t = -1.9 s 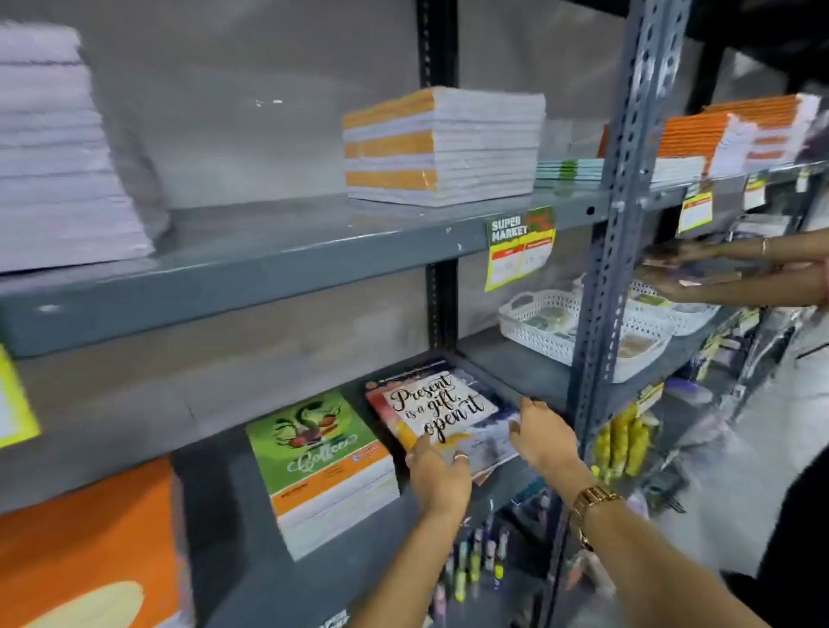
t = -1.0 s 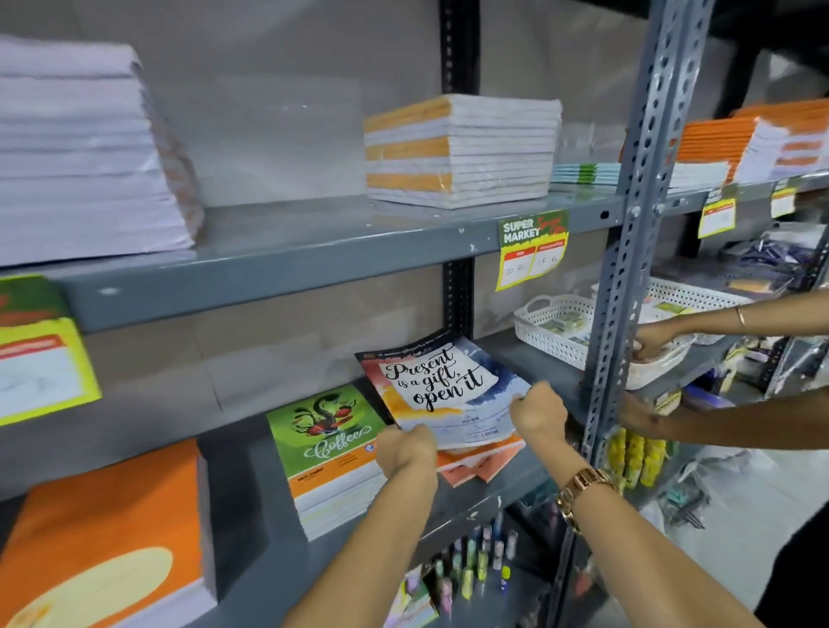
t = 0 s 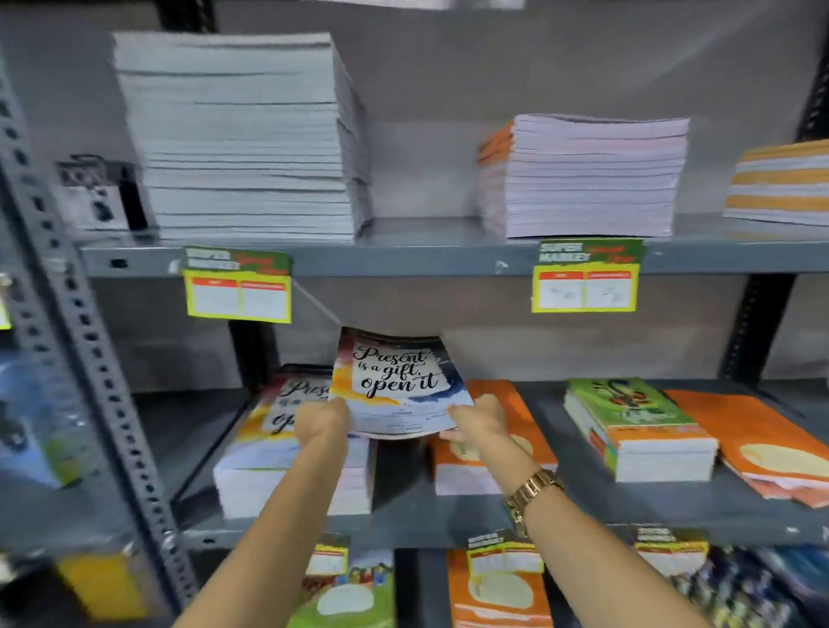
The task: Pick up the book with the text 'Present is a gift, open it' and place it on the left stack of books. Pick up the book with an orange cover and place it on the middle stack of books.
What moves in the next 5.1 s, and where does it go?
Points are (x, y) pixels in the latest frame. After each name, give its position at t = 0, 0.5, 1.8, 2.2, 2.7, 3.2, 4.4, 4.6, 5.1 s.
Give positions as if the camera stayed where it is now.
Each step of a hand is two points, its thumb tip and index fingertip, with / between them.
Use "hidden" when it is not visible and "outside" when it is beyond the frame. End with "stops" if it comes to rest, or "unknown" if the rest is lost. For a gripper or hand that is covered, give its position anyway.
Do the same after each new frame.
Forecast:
'Present is a gift, open it' book: (395, 382) (323, 413) (292, 413) stops
orange-cover book: (758, 438) (758, 438) (758, 438) (767, 430) (762, 435) (777, 410) (475, 415) stops
left hand: (334, 407)/(328, 415) (226, 454)/(240, 448) (684, 421)/(685, 409) (771, 459)/(752, 454) (763, 459)/(759, 465) (754, 429)/(765, 418) (436, 453)/(445, 452) (443, 453)/(446, 460) (536, 421)/(518, 411)
right hand: (447, 413)/(453, 412) (349, 454)/(358, 451) (809, 449)/(813, 442) outside outside outside (526, 440)/(530, 443) (534, 443)/(539, 442) (639, 415)/(633, 400)

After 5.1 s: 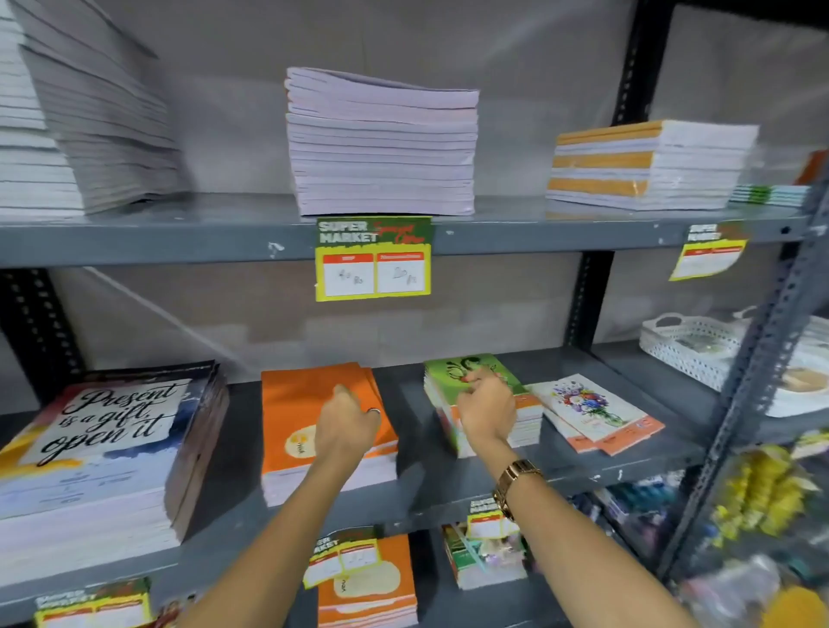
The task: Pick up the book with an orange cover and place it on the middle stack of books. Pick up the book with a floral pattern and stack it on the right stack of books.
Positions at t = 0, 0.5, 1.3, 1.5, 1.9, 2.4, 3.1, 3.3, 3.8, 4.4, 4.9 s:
floral-cover book: (595, 410) (595, 410) (600, 399) (605, 399) (608, 362) (503, 362) (480, 377) (489, 382) stops
floral-cover book: (571, 434) (571, 434) (571, 434) (571, 434) (571, 434) (571, 434) (571, 434) (571, 434) (578, 409) (582, 397) (565, 336)
left hand: (368, 412)/(352, 404) (538, 424)/(535, 414) (592, 437)/(596, 433) (579, 439)/(566, 429) (550, 451)/(542, 431) (480, 491)/(483, 461) (481, 497)/(482, 460) (505, 493)/(504, 458) (554, 475)/(553, 445) (559, 480)/(556, 445) (524, 485)/(525, 456)
right hand: (470, 393)/(466, 378) (623, 414)/(621, 402) (621, 427)/(653, 411) (639, 419)/(660, 409) (639, 376)/(651, 364) (538, 382)/(541, 377) (515, 384)/(533, 384) (554, 386)/(567, 388) (592, 434)/(631, 425) (609, 411)/(642, 393) (591, 340)/(609, 325)

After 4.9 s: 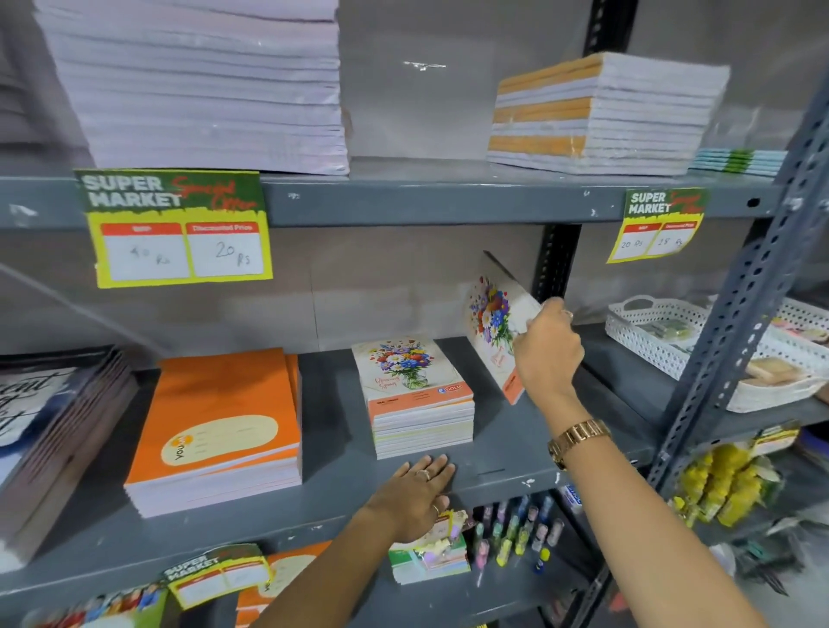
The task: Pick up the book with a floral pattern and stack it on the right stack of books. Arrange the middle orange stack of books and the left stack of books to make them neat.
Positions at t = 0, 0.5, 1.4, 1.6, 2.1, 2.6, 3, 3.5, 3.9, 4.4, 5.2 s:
floral-cover book: (500, 325) (402, 350) (410, 366) stops
left hand: (445, 492)/(453, 457) (395, 501)/(404, 465) (387, 412)/(370, 386) (391, 414)/(375, 388) (385, 426)/(370, 389) (387, 426)/(370, 382) (383, 427)/(376, 386) (383, 432)/(375, 390) (382, 425)/(374, 392) (293, 432)/(270, 386) (178, 466)/(205, 428)
right hand: (528, 330)/(549, 313) (448, 358)/(453, 359) (478, 385)/(466, 381) (470, 391)/(456, 392) (472, 405)/(459, 386) (459, 404)/(468, 367) (455, 403)/(444, 377) (458, 407)/(445, 383) (457, 404)/(445, 379) (374, 427)/(365, 399) (252, 460)/(266, 419)

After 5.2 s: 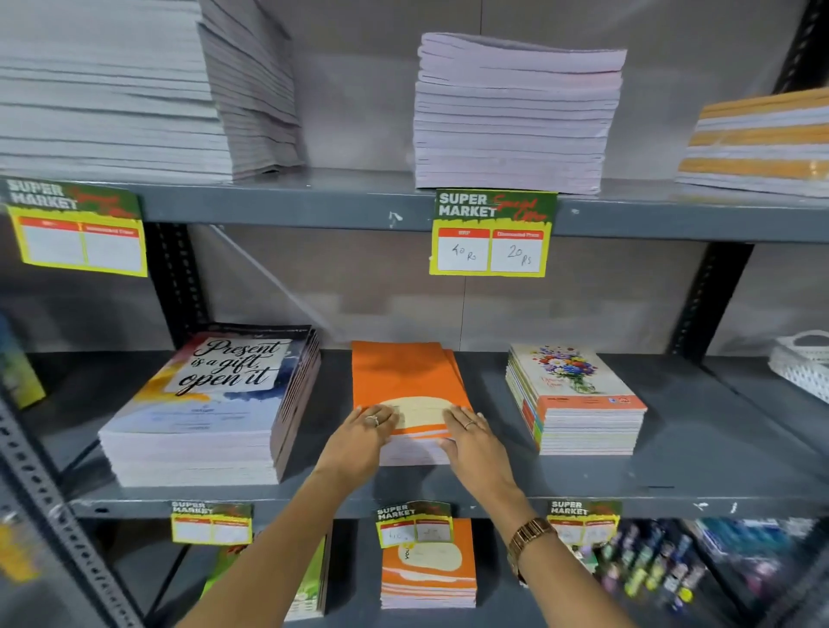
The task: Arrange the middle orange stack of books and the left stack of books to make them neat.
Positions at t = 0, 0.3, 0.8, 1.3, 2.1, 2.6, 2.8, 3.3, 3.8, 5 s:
left hand: (384, 427)/(400, 401) (374, 426)/(396, 398) (380, 429)/(395, 401) (387, 431)/(396, 408) (384, 436)/(358, 411) (389, 437)/(353, 412) (389, 434)/(359, 412) (381, 437)/(364, 417) (372, 437)/(373, 407) (228, 451)/(210, 398)
right hand: (438, 434)/(445, 402) (441, 435)/(443, 405) (452, 435)/(442, 411) (452, 433)/(443, 410) (456, 441)/(462, 425) (451, 446)/(465, 421) (453, 448)/(461, 426) (455, 443)/(459, 427) (452, 436)/(448, 409) (282, 426)/(284, 390)

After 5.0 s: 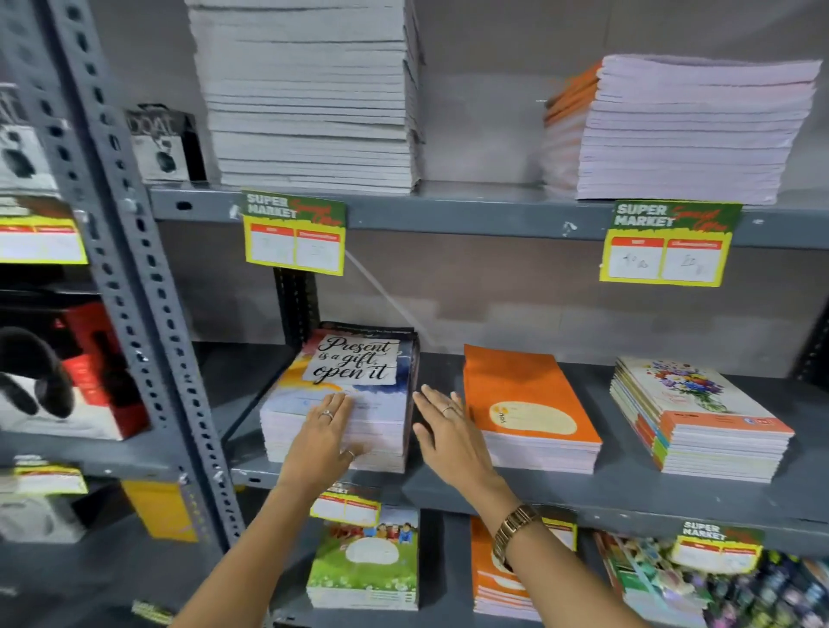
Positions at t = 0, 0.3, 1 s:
left hand: (365, 437)/(347, 388) (326, 419)/(320, 386) (320, 418)/(321, 396)
right hand: (417, 419)/(415, 386) (364, 422)/(371, 387) (370, 419)/(368, 394)

